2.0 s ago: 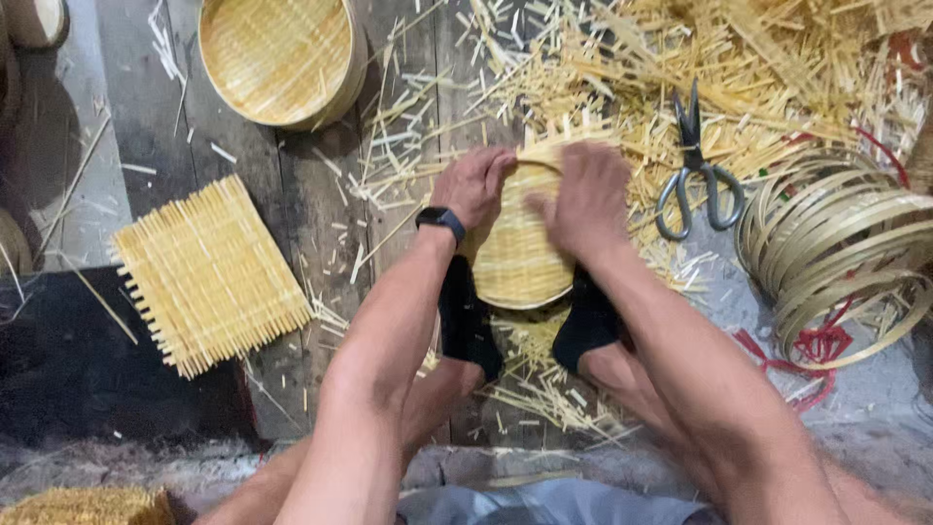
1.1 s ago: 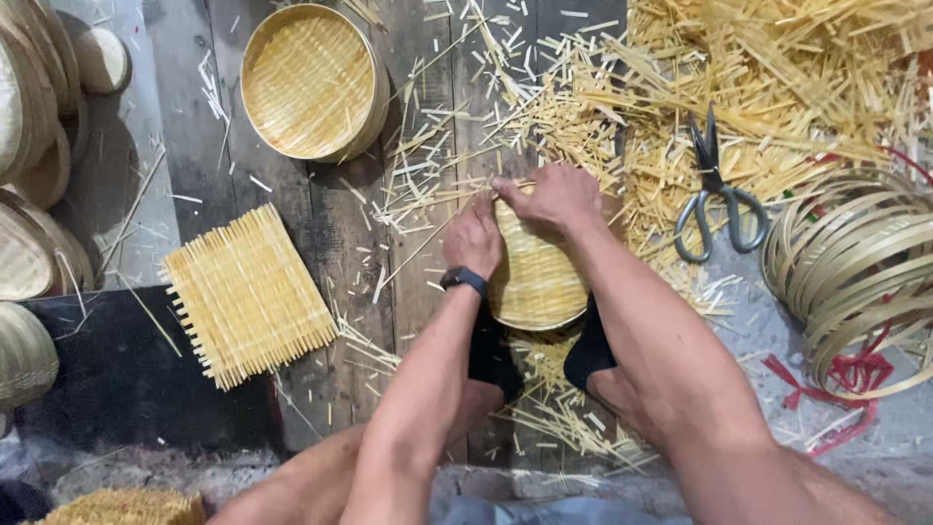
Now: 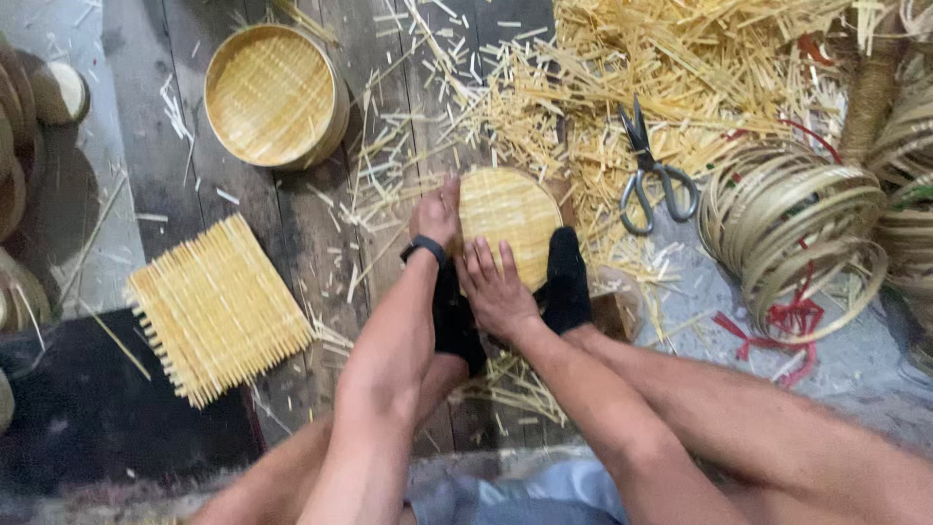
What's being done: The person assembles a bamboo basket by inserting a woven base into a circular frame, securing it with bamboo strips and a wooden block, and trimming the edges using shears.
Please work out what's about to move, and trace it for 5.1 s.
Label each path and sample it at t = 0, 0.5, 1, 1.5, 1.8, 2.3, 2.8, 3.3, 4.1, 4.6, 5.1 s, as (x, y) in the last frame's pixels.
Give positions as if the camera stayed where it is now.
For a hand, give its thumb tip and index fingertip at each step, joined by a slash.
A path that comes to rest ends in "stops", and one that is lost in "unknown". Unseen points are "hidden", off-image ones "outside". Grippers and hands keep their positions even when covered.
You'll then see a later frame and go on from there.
round woven bamboo basket: (504, 230) (505, 224) (506, 209) (518, 236) (520, 229) (520, 225) (514, 229) (526, 228) (528, 234) stops
metal shears: (647, 165) (647, 165) (647, 165) (642, 178) (629, 190) (660, 224) (598, 229) (591, 227) (588, 212) (592, 211) (577, 208)
left hand: (456, 172)/(455, 185) (456, 179)/(449, 187) (481, 186)/(464, 176) (522, 288)/(497, 238) (558, 262)/(526, 189) (543, 281)/(526, 190) (528, 252)/(512, 189) (559, 245)/(533, 190) (544, 268)/(552, 217) (554, 236)/(501, 193) (545, 248)/(526, 185)
right hand: (472, 290)/(462, 251) (458, 265)/(458, 235) (681, 209)/(714, 193) (636, 229)/(670, 203) (637, 237)/(661, 209) (643, 249)/(642, 261) (586, 251)/(604, 268) (606, 244)/(626, 234) (618, 214)/(628, 213) (607, 226)/(632, 204) (600, 218)/(621, 200)

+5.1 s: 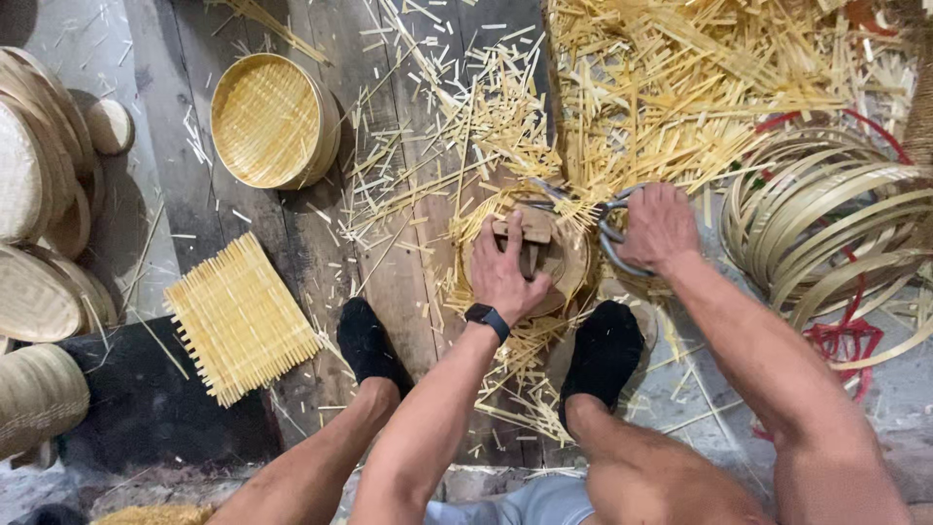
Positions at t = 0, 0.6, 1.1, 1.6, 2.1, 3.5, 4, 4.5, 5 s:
round woven bamboo basket: (525, 257) (509, 261) (511, 257) (514, 261) (506, 255) (516, 259) (519, 261) (538, 270) (530, 268)
round wooden mold block: (528, 255) (511, 256) (511, 256) (514, 260) (506, 253) (519, 259) (519, 263) (538, 273) (531, 273)
metal shears: (601, 214) (605, 220) (598, 218) (597, 222) (600, 224) (677, 283) (677, 140) (657, 173) (657, 173)
left hand: (542, 271)/(514, 205) (550, 258)/(501, 215) (540, 277)/(528, 226) (533, 290)/(547, 253) (539, 276)/(504, 212) (537, 292)/(542, 223) (501, 216)/(482, 198) (543, 207)/(531, 199) (477, 256)/(474, 253)
right hand: (620, 230)/(647, 207) (648, 217)/(652, 219) (636, 228)/(651, 221) (615, 217)/(633, 209) (634, 223)/(646, 222) (678, 306)/(718, 299) (680, 173)/(708, 174) (588, 247)/(600, 251) (586, 275)/(588, 277)

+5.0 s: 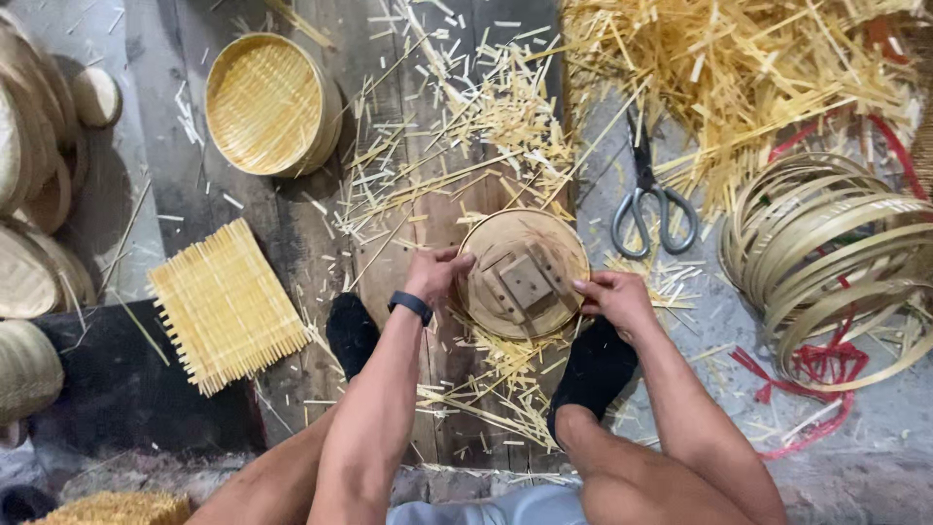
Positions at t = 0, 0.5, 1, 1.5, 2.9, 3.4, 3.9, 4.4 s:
round woven bamboo basket: (522, 273) (531, 262) (530, 260) (515, 250) (408, 225) (433, 251) (491, 254) (450, 187)
round wooden mold block: (522, 277) (528, 262) (529, 262) (515, 259) (532, 259) (526, 227) (516, 244) (508, 260)
left hand: (470, 257)/(465, 253) (483, 294)/(489, 292) (500, 312)/(500, 301) (473, 299)/(469, 276) (310, 206)/(319, 205) (351, 218)/(363, 222) (429, 207)/(429, 204) (439, 274)/(446, 249)
right hand: (577, 283)/(578, 284) (575, 292)/(577, 304) (577, 295)/(572, 302) (561, 298)/(609, 246) (565, 294)/(561, 256) (536, 245)/(546, 251) (578, 314)/(572, 307) (563, 323)/(566, 320)

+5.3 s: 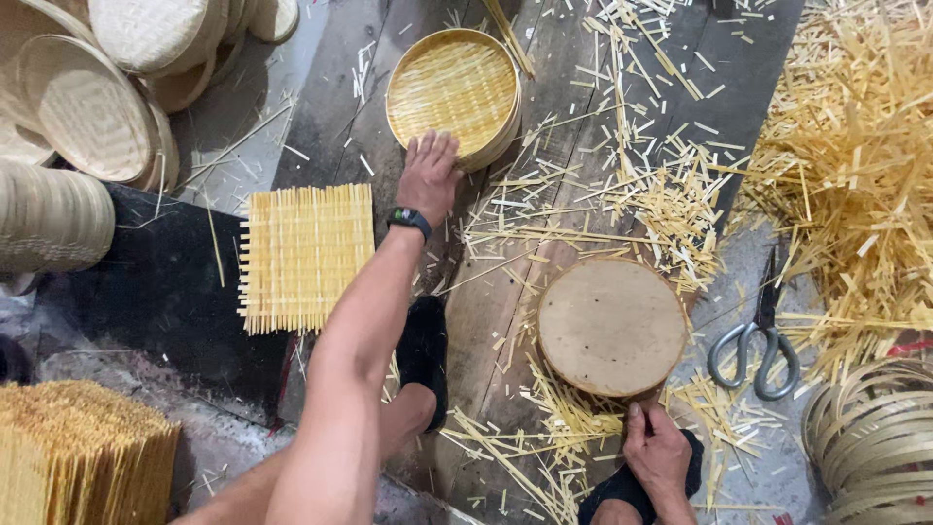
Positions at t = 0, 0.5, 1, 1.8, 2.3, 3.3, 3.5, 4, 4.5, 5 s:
square woven bamboo mat: (306, 258) (305, 259) (473, 236) (634, 325) (632, 320) (616, 326) stops
square woven bamboo mat: hidden hidden (398, 193) (472, 215) (444, 206) (360, 240) (336, 299) stops
bamboo hoop frame: hidden hidden hidden hidden hidden outside outside outside outside (616, 472)
left hand: (455, 172)/(456, 141) (364, 271)/(348, 257) (465, 339)/(462, 303) (598, 418)/(633, 407) (420, 211)/(355, 191) (444, 259)/(427, 246) (488, 300)/(483, 278) outside (640, 452)/outside (566, 339)/(605, 363)
right hand: (634, 406)/(641, 414) (636, 408)/(641, 407) (715, 382)/(693, 380) (704, 354)/(702, 348) (708, 357)/(709, 350) outside outside outside outside (677, 418)/(704, 391)

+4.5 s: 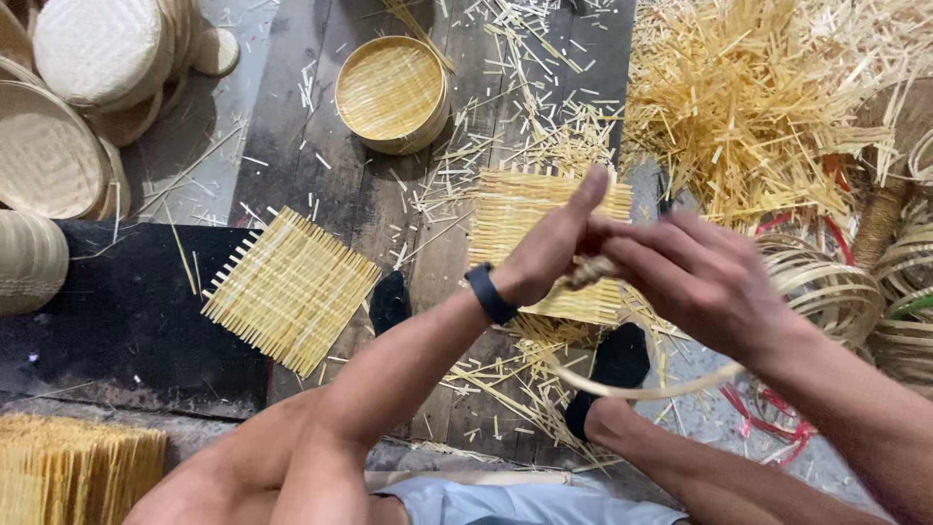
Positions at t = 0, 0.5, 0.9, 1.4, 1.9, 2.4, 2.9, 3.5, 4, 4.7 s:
square woven bamboo mat: (547, 241) (547, 241) (547, 241) (547, 241) (547, 241) (547, 241) (547, 241) (547, 241) (538, 210) (548, 214)
bamboo hoop frame: (641, 328) (572, 263) (559, 238) (552, 232) (552, 213) (530, 229) (534, 230) (532, 234) (539, 225) (547, 215)
left hand: (584, 180)/(631, 250) (514, 181)/(543, 203) (501, 171)/(498, 193) (476, 178)/(474, 201) (465, 190)/(470, 211) (471, 220)/(469, 208) (476, 225)/(468, 219) (474, 228)/(470, 223) (503, 190)/(494, 175) (553, 159)/(545, 170)
right hand: (620, 267)/(614, 244) (599, 184)/(609, 178) (641, 182)/(641, 219) (640, 191)/(636, 229) (651, 190)/(637, 225) (590, 227)/(597, 222) (594, 228)/(601, 225) (592, 233)/(600, 232) (518, 263)/(545, 206) (564, 164)/(568, 152)

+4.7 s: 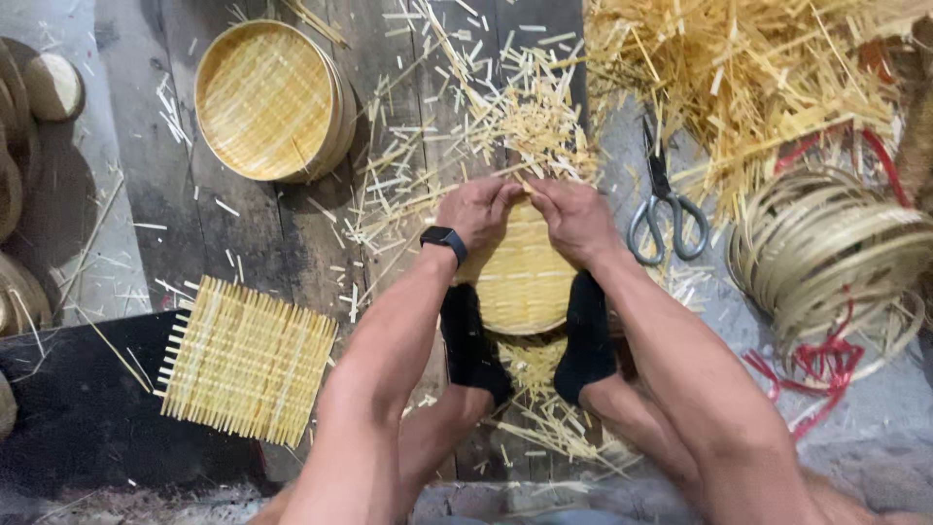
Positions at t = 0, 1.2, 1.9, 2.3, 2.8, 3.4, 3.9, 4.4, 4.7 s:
round wooden mold block: hidden (495, 283) (522, 261) (509, 260) (520, 266) (529, 269) (535, 282) stops
metal shears: (662, 193) (637, 205) (649, 261) (588, 285) (594, 255) (604, 240) (592, 238) (596, 236) (585, 236)
square woven bamboo mat: (522, 262) (506, 284) (527, 261) (512, 265) (527, 270) (533, 279) stops
bamboo hoop frame: (522, 262) (495, 283) (521, 262) (509, 263) (520, 267) (526, 272) stops
left hand: (517, 187)/(510, 196) (510, 340)/(461, 278) (527, 280)/(551, 237) (543, 276)/(514, 229) (555, 273)/(474, 235) (545, 296)/(498, 224) (530, 318)/(536, 230) (545, 300)/(518, 227) (539, 318)/(534, 235)
right hand: (530, 197)/(533, 177) (631, 266)/(669, 240) (629, 283)/(649, 298) (574, 310)/(578, 315) (612, 283)/(634, 268) (611, 262)/(644, 246) (615, 253)/(631, 246) (629, 244)/(640, 237) (616, 242)/(632, 231)

